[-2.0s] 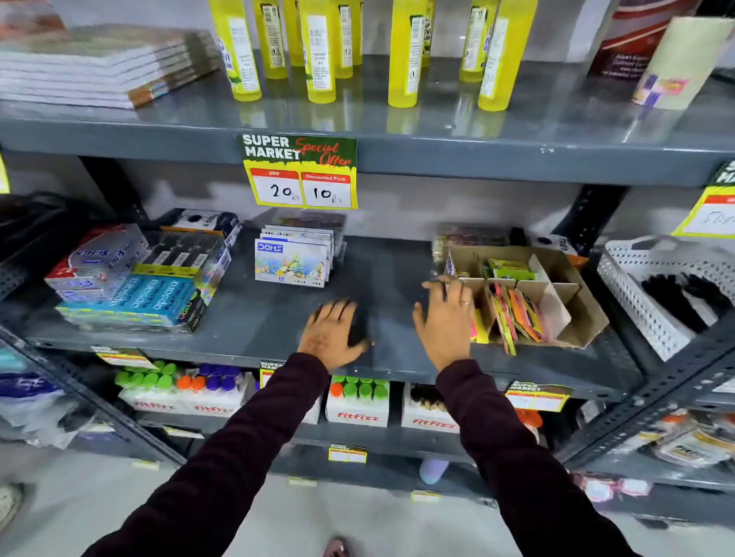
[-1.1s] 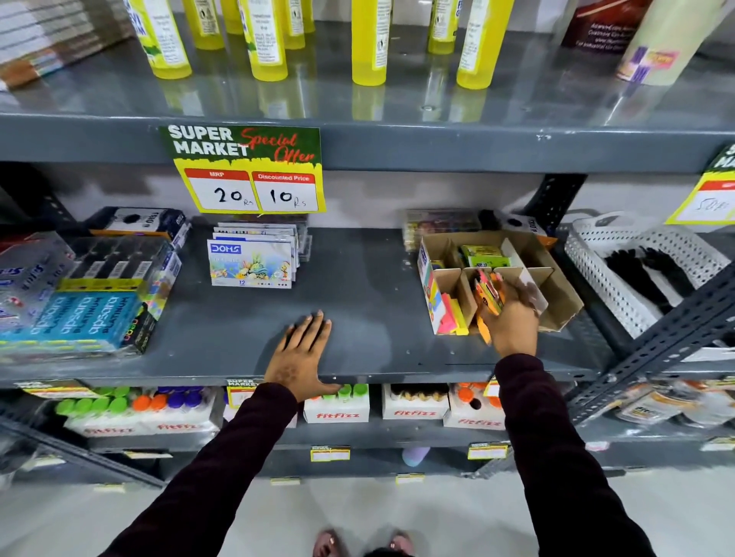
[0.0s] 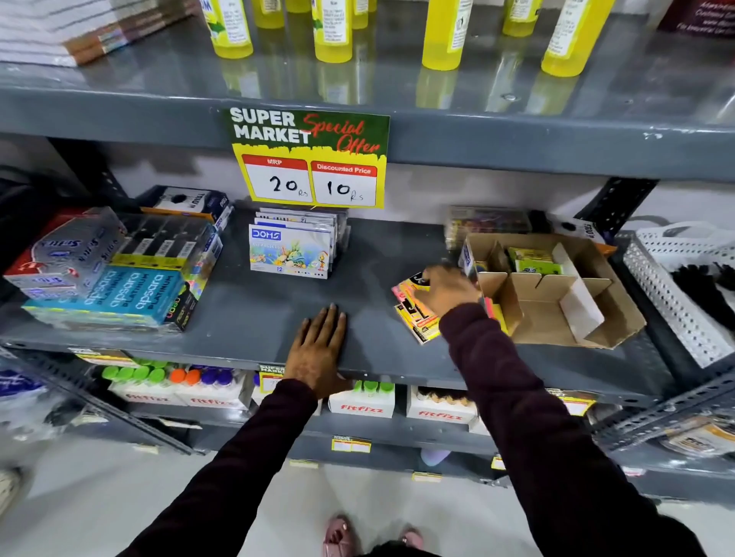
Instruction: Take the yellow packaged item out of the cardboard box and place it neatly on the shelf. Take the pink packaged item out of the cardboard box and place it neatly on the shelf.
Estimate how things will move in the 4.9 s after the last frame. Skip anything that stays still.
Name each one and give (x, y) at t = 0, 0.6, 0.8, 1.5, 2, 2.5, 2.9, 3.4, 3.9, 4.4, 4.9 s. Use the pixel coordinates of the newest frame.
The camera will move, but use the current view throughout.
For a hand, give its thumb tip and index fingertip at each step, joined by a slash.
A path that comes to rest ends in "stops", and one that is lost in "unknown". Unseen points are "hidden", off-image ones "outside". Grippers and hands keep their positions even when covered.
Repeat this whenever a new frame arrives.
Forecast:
pink sticky note packet: (416, 296) (371, 239) (380, 265) (382, 268) (382, 268) (382, 268) (382, 268) (382, 268) (382, 268) hidden hidden
orange sticky note packet: (417, 306) (442, 288) (442, 288) (383, 277) (356, 300) stops
yellow sticky note packet: (420, 316) hidden hidden hidden (442, 293) (379, 294) (373, 343) stops
pink sticky note packet: hidden hidden hidden hidden hidden (428, 297) (428, 297) (415, 294) (404, 271) (383, 266) (384, 268)
yellow sticky note packet: hidden hidden hidden hidden hidden hidden (418, 316) (418, 316) (418, 316) (418, 316) (411, 296)
left hand: (354, 385)/(341, 315) (360, 383)/(341, 317) (358, 379)/(340, 313) (354, 381)/(333, 312) (356, 385)/(327, 314) stops
right hand: (416, 294)/(431, 279) (390, 245)/(381, 236) (389, 274)/(381, 271) (394, 279)/(388, 266) (396, 291)/(400, 283) (396, 318)/(393, 304) (376, 369)/(377, 361) (416, 301)/(436, 295) (418, 253)/(421, 249) (391, 272)/(389, 271) (427, 297)/(435, 285)

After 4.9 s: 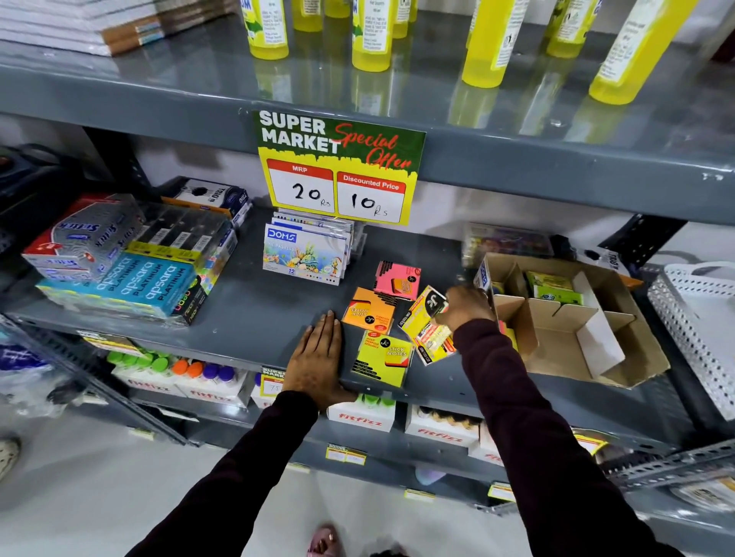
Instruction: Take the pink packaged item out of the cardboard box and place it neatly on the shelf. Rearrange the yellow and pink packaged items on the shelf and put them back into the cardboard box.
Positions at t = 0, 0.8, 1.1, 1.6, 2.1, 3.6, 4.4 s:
yellow sticky note packet: (424, 314) (374, 305) (381, 356) (378, 359) (378, 359) (550, 339) (547, 349)
orange sticky note packet: (436, 342) (436, 342) (436, 342) (422, 328) (370, 302) (371, 309) (367, 311)
right hand: (439, 314)/(448, 303) (379, 346)/(372, 327) (380, 380)/(379, 374) (428, 336)/(447, 322) (368, 321)/(365, 313) (545, 330)/(567, 348) (366, 337)/(377, 288)

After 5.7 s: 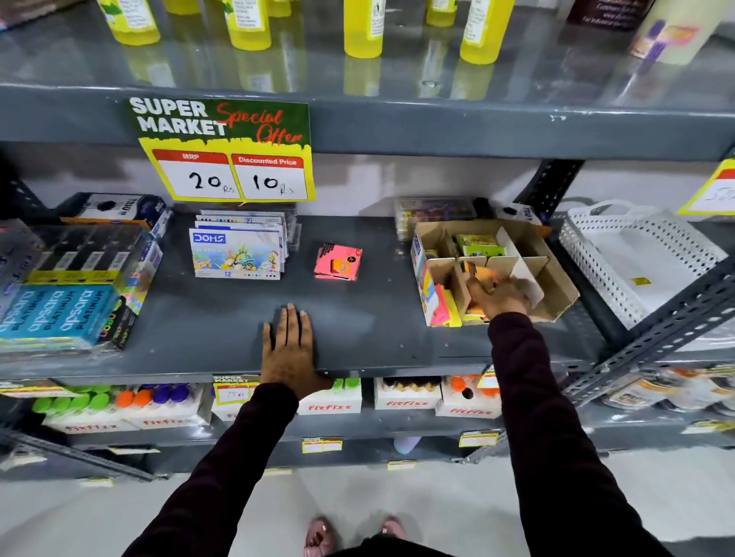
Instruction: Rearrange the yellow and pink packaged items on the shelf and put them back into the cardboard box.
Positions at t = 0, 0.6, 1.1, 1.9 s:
pink sticky note packet: (338, 262) (338, 262) (331, 261) (447, 264)
right hand: (467, 275)/(492, 285) (469, 275)/(479, 280) (332, 288)/(343, 253) (444, 285)/(473, 298)

